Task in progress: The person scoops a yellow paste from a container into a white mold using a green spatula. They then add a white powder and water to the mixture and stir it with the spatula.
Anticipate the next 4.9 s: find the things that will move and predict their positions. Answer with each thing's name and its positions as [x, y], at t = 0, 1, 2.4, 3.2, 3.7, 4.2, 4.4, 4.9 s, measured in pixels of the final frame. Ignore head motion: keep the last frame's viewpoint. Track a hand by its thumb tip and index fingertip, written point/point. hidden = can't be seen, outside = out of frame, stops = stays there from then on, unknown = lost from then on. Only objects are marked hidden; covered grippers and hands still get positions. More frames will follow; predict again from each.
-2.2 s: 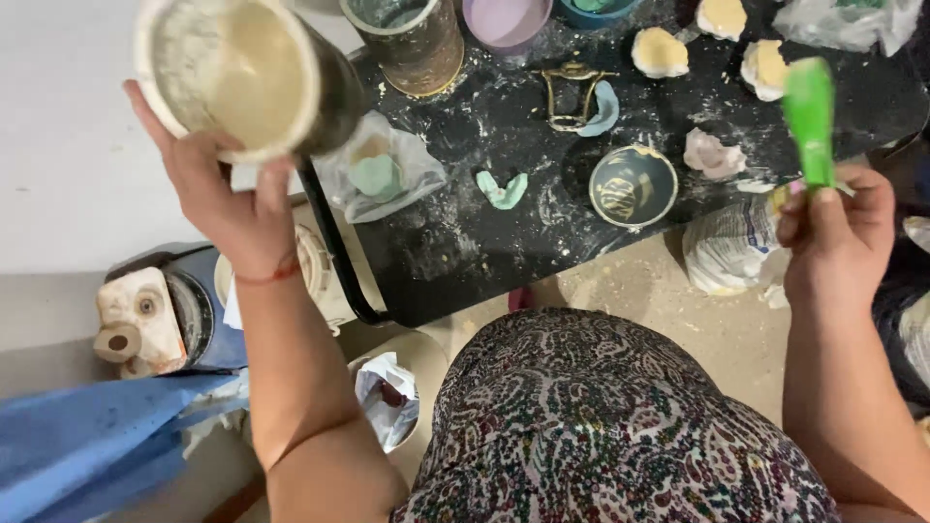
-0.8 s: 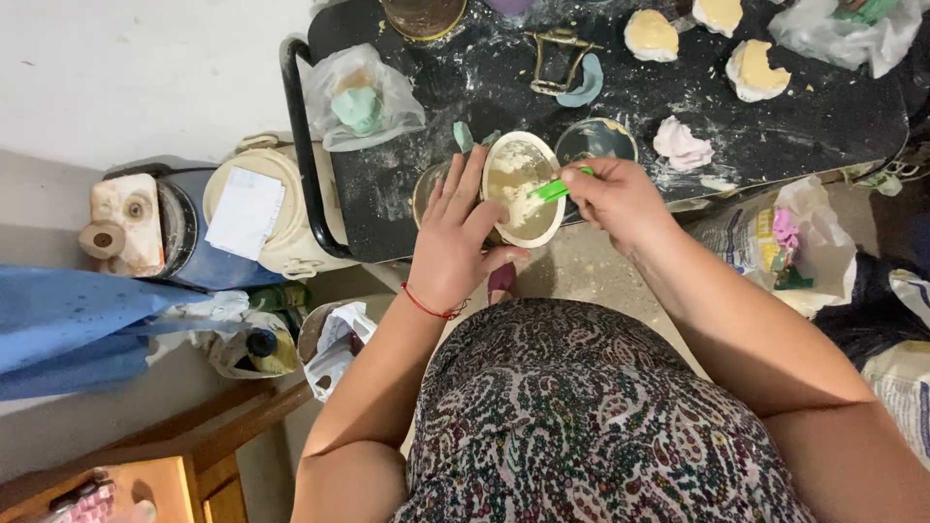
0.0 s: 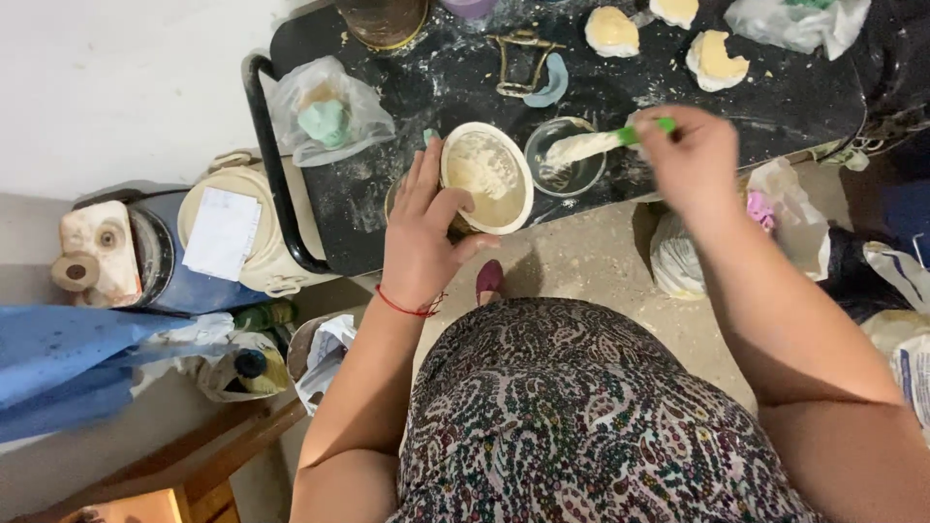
worn canister of yellowish powder with cream rim: [468, 185] [477, 196] [469, 190] [479, 200] [481, 198] [464, 187] stops
green-handled spatula: [610, 139] [511, 207] [602, 147] [509, 213] [525, 203] [615, 138] [593, 148] [588, 161]
left hand: [503, 240]/[466, 206] [513, 250]/[482, 220] [502, 246]/[468, 213] [518, 257]/[491, 224] [517, 253]/[488, 222] [505, 243]/[465, 209] [499, 237]/[462, 207] [505, 247]/[469, 216]
right hand: [641, 133]/[631, 128] [518, 190]/[516, 194] [633, 156]/[623, 143] [513, 211]/[507, 203] [548, 184]/[546, 185] [654, 116]/[646, 113] [615, 152]/[605, 143] [607, 170]/[599, 158]

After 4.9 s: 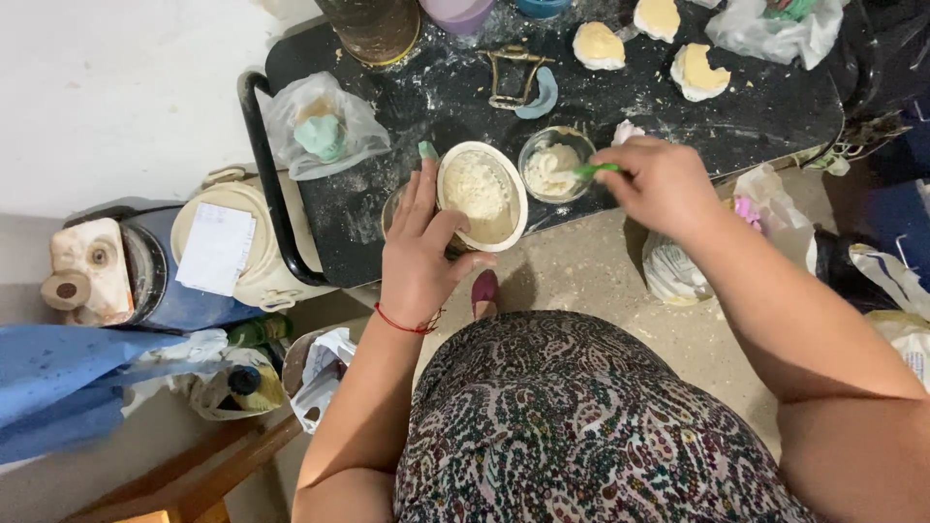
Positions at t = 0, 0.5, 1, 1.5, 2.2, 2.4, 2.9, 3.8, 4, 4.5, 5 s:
worn canister of yellowish powder with cream rim: [464, 200] [473, 206] [469, 204] [477, 205] [462, 199] [463, 201] [468, 201] [468, 198] [457, 193] [454, 197] [356, 199]
green-handled spatula: [581, 170] [498, 196] [506, 217] [544, 181] [579, 153] [584, 166] [523, 174] [571, 160] [613, 141] [591, 159] [595, 170]
left hand: [502, 256]/[466, 226] [515, 262]/[483, 230] [514, 258]/[480, 228] [516, 260]/[483, 226] [499, 253]/[463, 222] [500, 255]/[465, 226] [507, 256]/[470, 226] [513, 250]/[477, 224] [490, 244]/[450, 216] [478, 248]/[441, 223] [380, 260]/[327, 228]
right hand: [600, 178]/[591, 167] [508, 204]/[495, 193] [521, 205]/[519, 200] [572, 167]/[571, 166] [594, 154]/[580, 148] [601, 167]/[586, 161] [554, 163]/[531, 155] [617, 143]/[609, 137] [656, 129]/[644, 120] [597, 164]/[592, 157] [591, 160]/[592, 164]

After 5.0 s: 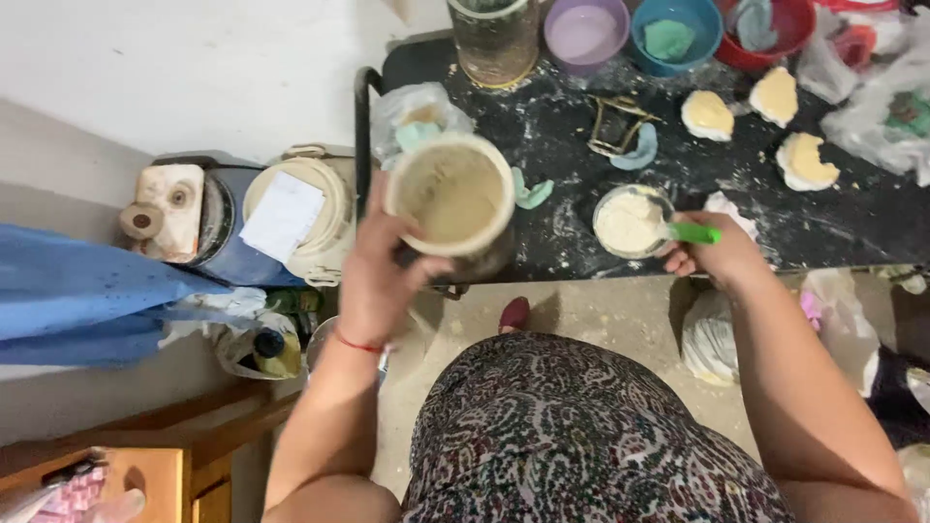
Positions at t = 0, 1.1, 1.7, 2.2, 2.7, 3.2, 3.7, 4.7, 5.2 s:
worn canister of yellowish powder with cream rim: [455, 206] [391, 17] [394, 32] stops
green-handled spatula: [676, 230] [632, 262] stops
purple plastic water bowl: [587, 29] [587, 29] [587, 29] [697, 141] [702, 202] [693, 208] [694, 207] [694, 205] [704, 192]
small dark mixing bowl: [634, 222] [634, 222] [634, 222] [604, 230] [617, 228] stops
left hand: [464, 269]/[424, 227] [406, 48]/[377, 46] [484, 226]/[482, 192] [566, 230]/[569, 210] [571, 244]/[564, 212] [571, 274]/[564, 234] [580, 271]/[573, 229] [572, 278]/[566, 239] [575, 276]/[565, 234]
right hand: [674, 219]/[671, 222] [609, 79]/[621, 54] [592, 73]/[602, 69] [702, 204]/[720, 188] [707, 257]/[728, 239] [707, 258]/[718, 244] [707, 252]/[722, 244] [706, 250]/[722, 242] [714, 239]/[728, 234]

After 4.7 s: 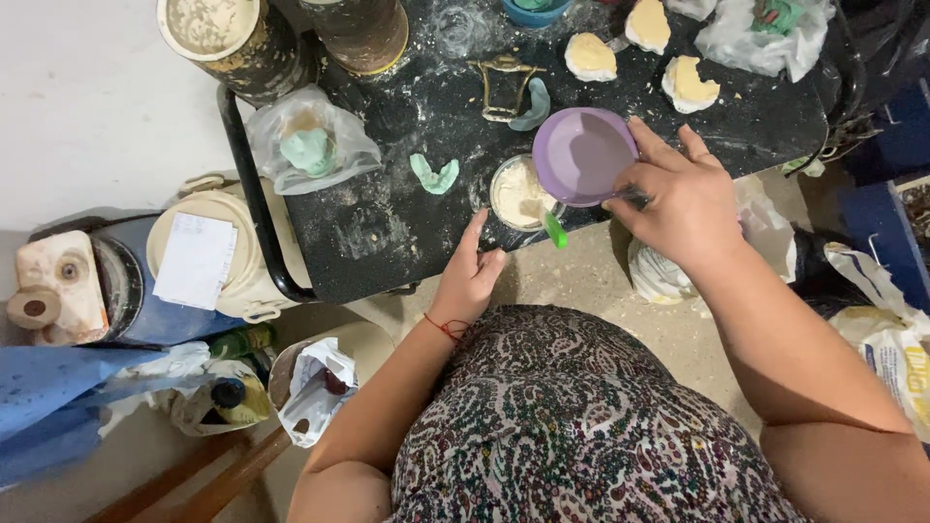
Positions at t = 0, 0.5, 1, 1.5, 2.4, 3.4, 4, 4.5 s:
green-handled spatula: [552, 224] [552, 224] [552, 224] [552, 224] [572, 204] [563, 187] stops
purple plastic water bowl: [586, 157] [590, 143] outside [447, 1] [453, 28] stops
left hand: [498, 254]/[484, 215] [498, 251]/[481, 212] [463, 263]/[442, 227] [433, 265]/[418, 235] [533, 241]/[498, 154] [543, 228]/[510, 151] [540, 225]/[513, 153] [535, 233]/[510, 154]
right hand: [611, 196]/[623, 186] [614, 185]/[625, 177] [486, 44]/[498, 28] [453, 42]/[472, 46] [560, 213]/[557, 190] [549, 204]/[545, 192] [542, 207]/[536, 196] [547, 206]/[538, 201]

